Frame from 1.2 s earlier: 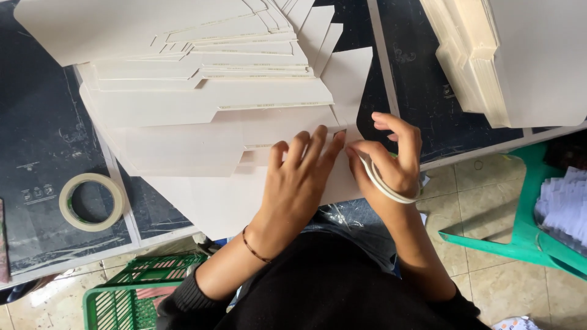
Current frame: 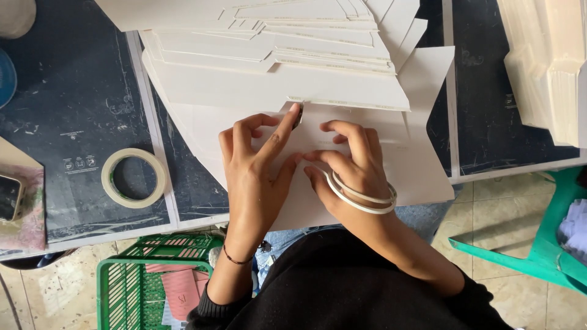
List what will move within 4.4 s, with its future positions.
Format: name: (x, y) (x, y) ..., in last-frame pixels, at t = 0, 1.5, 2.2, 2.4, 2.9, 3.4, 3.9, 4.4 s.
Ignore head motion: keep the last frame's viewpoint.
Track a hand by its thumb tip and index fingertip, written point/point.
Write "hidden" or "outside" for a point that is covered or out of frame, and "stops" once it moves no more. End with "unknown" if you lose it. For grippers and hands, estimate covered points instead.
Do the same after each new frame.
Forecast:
thin white tape roll: (361, 191) (461, 215) (427, 238) (424, 238) (521, 233) (549, 242) (485, 225) (445, 236)
small dark cutting blade: (298, 115) (370, 167) (356, 166) (354, 162) (363, 168) (406, 165) (425, 172) (373, 160)
white die-cut cardboard sheet: (298, 142) (331, 84) stops
white die-cut cardboard sheet: hidden (276, 165) (270, 156) (270, 156) (270, 156) (305, 150) (314, 105) (314, 105)
white die-cut cardboard sheet: hidden (262, 188) (262, 188) (262, 188) (262, 188) (262, 188) (311, 152) (299, 149)
left hand: (292, 148)/(295, 109) (330, 190)/(369, 167) (350, 204)/(357, 162) (354, 205)/(357, 159) (361, 204)/(368, 162) (357, 179)/(412, 161) (395, 190)/(424, 169) (360, 189)/(379, 154)
right hand: (311, 164)/(307, 155) (417, 176)/(421, 180) (375, 212)/(384, 216) (370, 209)/(381, 210) (464, 194)/(477, 200) (488, 197)/(503, 204) (446, 183)/(445, 185) (400, 210)/(401, 207)

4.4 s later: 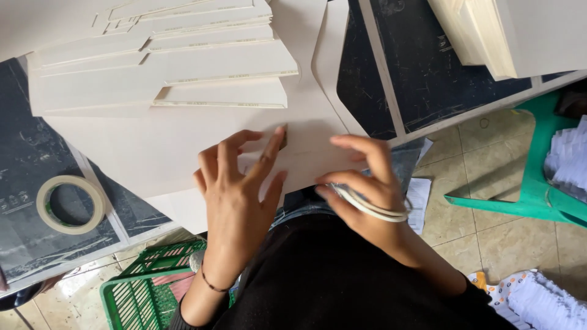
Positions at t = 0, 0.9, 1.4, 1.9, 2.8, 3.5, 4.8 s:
thin white tape roll: (370, 202) (442, 180) (435, 179) (417, 168) (344, 202) (433, 171) (359, 206)
small dark cutting blade: (283, 138) (308, 142) (318, 139) (314, 126) (261, 143) (284, 136) (272, 141)
white die-cut cardboard sheet: (197, 142) (197, 142) (217, 133) (195, 111) stops
left hand: (281, 170)/(283, 130) (302, 179)/(307, 136) (289, 150)/(316, 136) (287, 148)/(313, 121) (265, 178)/(260, 137) (289, 177)/(282, 130) (277, 178)/(273, 134)
right hand: (321, 184)/(323, 180) (384, 153)/(399, 158) (375, 148)/(390, 151) (374, 133)/(370, 137) (289, 180)/(290, 183) (378, 142)/(390, 147) (310, 192)/(314, 189)

